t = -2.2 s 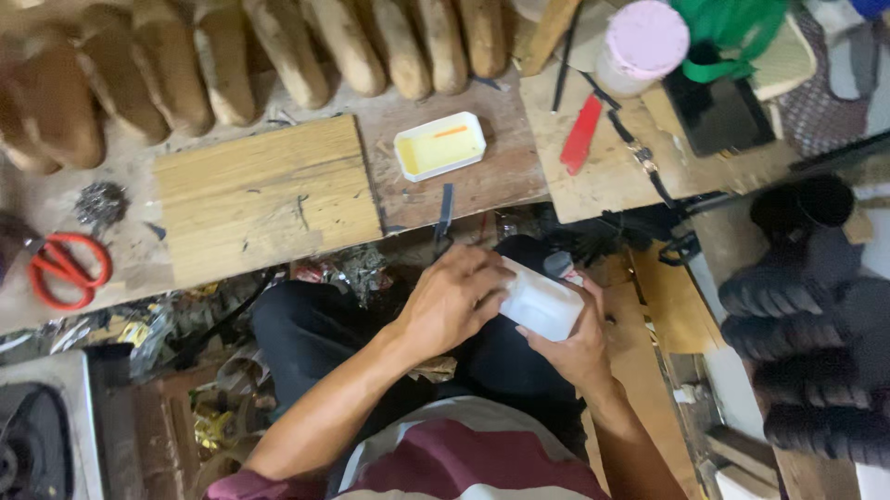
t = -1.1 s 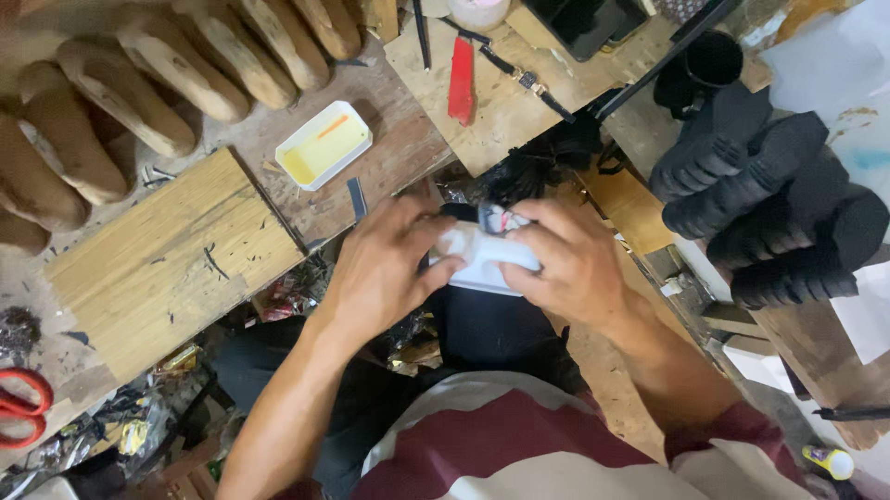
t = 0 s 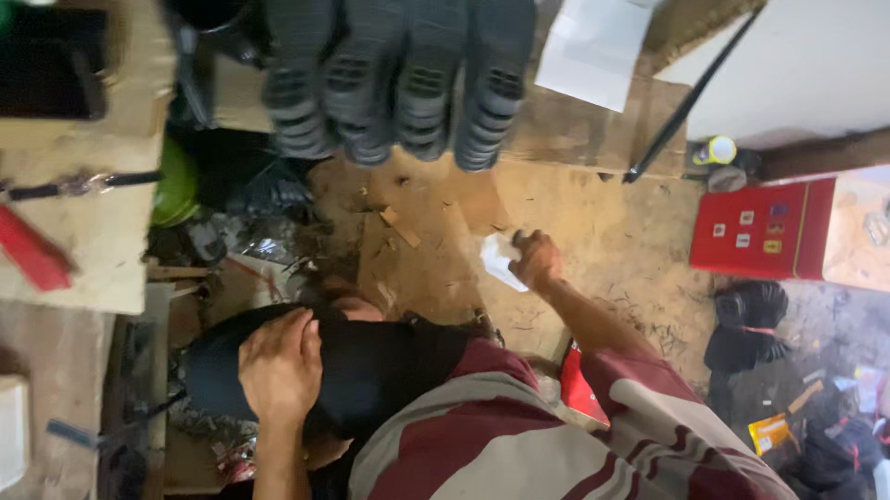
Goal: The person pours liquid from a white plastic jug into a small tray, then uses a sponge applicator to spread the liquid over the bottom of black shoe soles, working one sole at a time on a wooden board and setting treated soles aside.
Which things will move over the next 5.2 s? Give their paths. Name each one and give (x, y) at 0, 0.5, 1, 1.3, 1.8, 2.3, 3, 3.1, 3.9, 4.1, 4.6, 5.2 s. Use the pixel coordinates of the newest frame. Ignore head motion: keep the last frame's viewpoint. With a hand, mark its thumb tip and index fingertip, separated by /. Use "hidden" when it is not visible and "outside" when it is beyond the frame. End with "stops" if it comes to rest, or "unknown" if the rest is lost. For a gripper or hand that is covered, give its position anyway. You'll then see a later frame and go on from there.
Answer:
white plastic jug: (502, 261) (592, 208) (597, 208) (597, 208) (597, 208) (597, 208) (597, 208) (597, 208) hidden hidden hidden hidden
small sponge applicator: (523, 240) (584, 206) (641, 173) (522, 214) (208, 177) (174, 152) (160, 168) (151, 159) (20, 343) outside outside (160, 463)
stack of black shoe soles: (300, 81) (300, 81) (300, 81) (300, 81) (300, 81) (300, 81) (274, 49) (276, 53) (233, 256) (145, 360) outside outside
left hand: (313, 328)/(307, 316) (380, 246)/(370, 241) (366, 238)/(352, 234) (347, 269)/(336, 264) (247, 415)/(237, 402) (211, 417)/(204, 408) (238, 407)/(231, 393) (238, 407)/(231, 392) (166, 434)/(209, 367) outside/(100, 427) outside outside
right hand: (506, 262)/(511, 233) (615, 153)/(627, 167) (614, 160)/(631, 169) (506, 225)/(507, 215) (275, 217)/(223, 182) (228, 186)/(188, 152) (192, 194)/(173, 163) (205, 193)/(183, 157) (167, 383)/(55, 328) outside outside (208, 470)/(180, 457)

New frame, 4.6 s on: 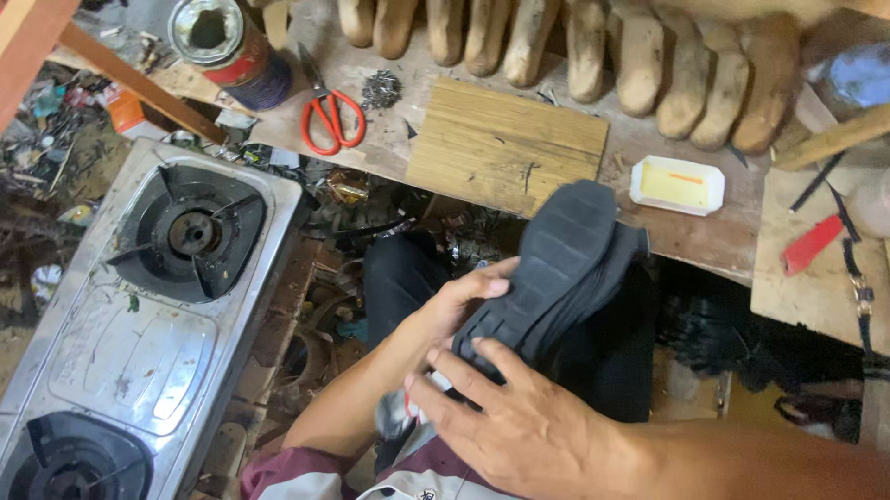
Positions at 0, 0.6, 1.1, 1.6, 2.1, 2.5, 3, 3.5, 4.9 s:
small sponge applicator: (400, 410) (595, 326) (583, 305) (558, 311) (575, 339) (526, 313) (568, 322) (576, 319) (702, 188)
stack of black shoe soles: (551, 285) (318, 67) (322, 74) stops
left hand: (503, 282)/(548, 267) (320, 29)/(327, 26) (327, 31)/(292, 22) (558, 178)/(548, 113) (501, 287)/(504, 271) (441, 230)/(444, 214) (454, 193)/(436, 154) (462, 195)/(447, 154) (496, 198)/(501, 175)
right hand: (458, 452)/(431, 407) (584, 368)/(595, 343) (578, 342)/(588, 321) (557, 349)/(565, 329) (577, 357)/(585, 351) (524, 320)/(537, 305) (569, 328)/(572, 317) (578, 327)/(580, 312) (702, 189)/(723, 175)

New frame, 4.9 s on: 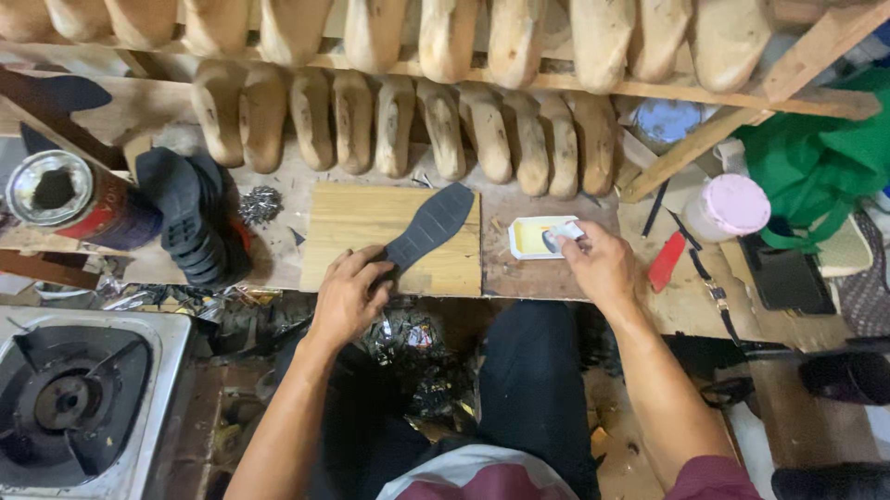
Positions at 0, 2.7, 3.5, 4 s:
right hand: (561, 237)/(574, 222) (560, 256)/(571, 239) (567, 254)/(577, 238) (549, 245)/(560, 231)

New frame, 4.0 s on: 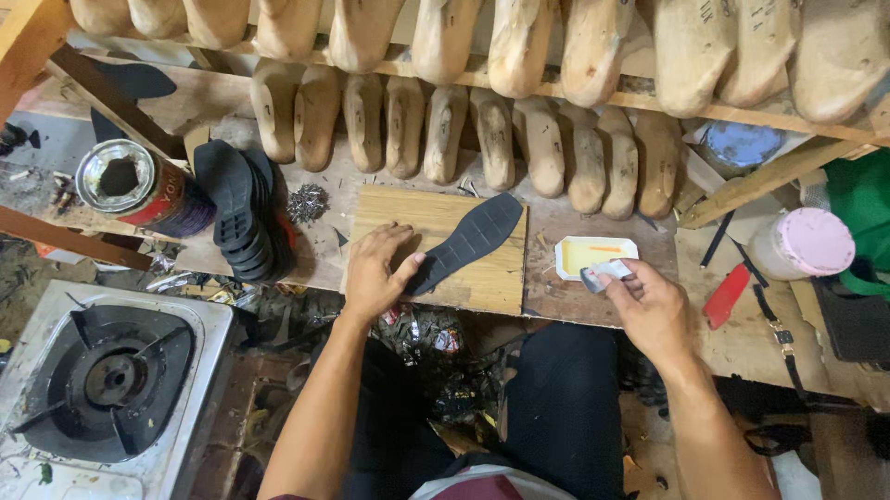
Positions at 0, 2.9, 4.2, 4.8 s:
small sponge applicator: (604, 275) (604, 271) (606, 257) (588, 243)
single black shoe sole: (463, 243) (491, 230) (459, 251) (461, 257)
left hand: (426, 253)/(414, 226) (366, 399)/(275, 366) (416, 315)/(409, 267) (413, 322)/(415, 275)
right hand: (605, 277)/(618, 262) (606, 270)/(617, 254) (607, 260)/(617, 249) (588, 245)/(598, 231)

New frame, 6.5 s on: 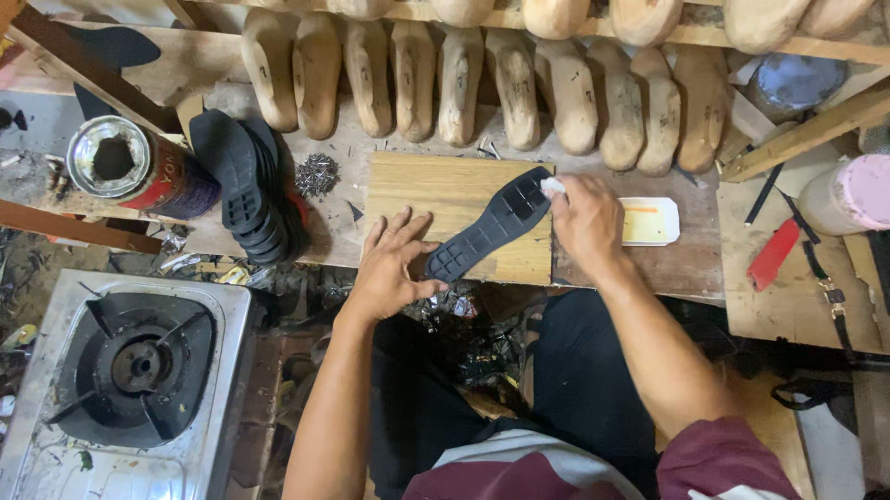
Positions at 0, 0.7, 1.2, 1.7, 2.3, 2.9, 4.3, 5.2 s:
small sponge applicator: (551, 186) (536, 190) (482, 218) (458, 220) (440, 262) (472, 248) (508, 211) (543, 158)
single black shoe sole: (491, 225) (497, 217) (499, 213) (500, 206) (494, 205) (497, 208) (497, 208) (488, 230)
left hand: (443, 294)/(438, 246) (457, 287)/(446, 238) (458, 280)/(443, 235) (456, 274)/(427, 212) (425, 250)/(420, 203) (429, 258)/(419, 200) (429, 259)/(418, 203) (454, 294)/(431, 245)
right hand: (551, 189)/(553, 177) (528, 206)/(534, 203) (492, 205)/(492, 206) (460, 231)/(462, 220) (465, 262)/(437, 257) (484, 251)/(479, 238) (513, 217)/(512, 206) (547, 154)/(546, 144)

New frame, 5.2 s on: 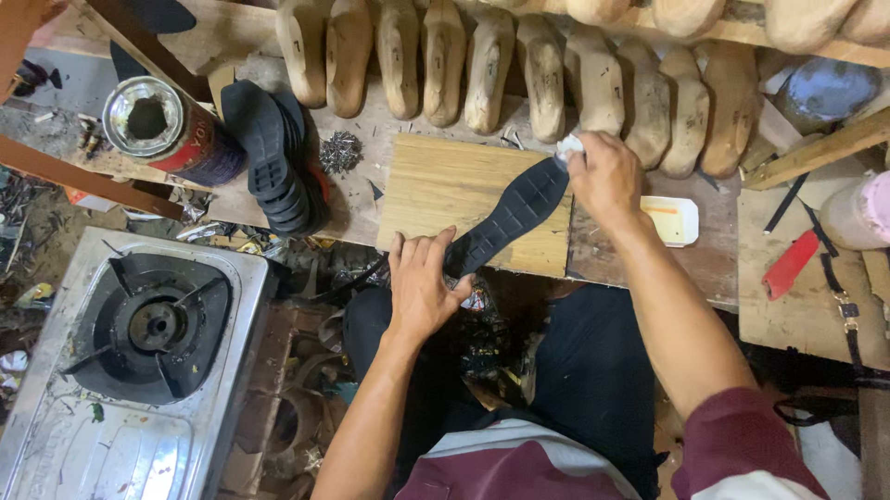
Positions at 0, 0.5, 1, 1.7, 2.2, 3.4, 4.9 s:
small sponge applicator: (567, 150) (547, 263) (564, 311) (695, 472) outside (700, 447) (669, 373)
single black shoe sole: (506, 218) (510, 230) (539, 265) (664, 457) (694, 494) (738, 440) (792, 475)
left hand: (468, 279)/(450, 227) (477, 287)/(454, 241) (497, 326)/(487, 286) (497, 392)/(501, 365) (513, 415)/(513, 392) (415, 315)/(412, 296) (652, 405)/(667, 385)
right hand: (571, 146)/(571, 136) (551, 266)/(558, 237) (551, 347)/(577, 304) outside/(720, 477) (697, 495)/(714, 487) (700, 442)/(704, 428) (635, 450)/(654, 421)

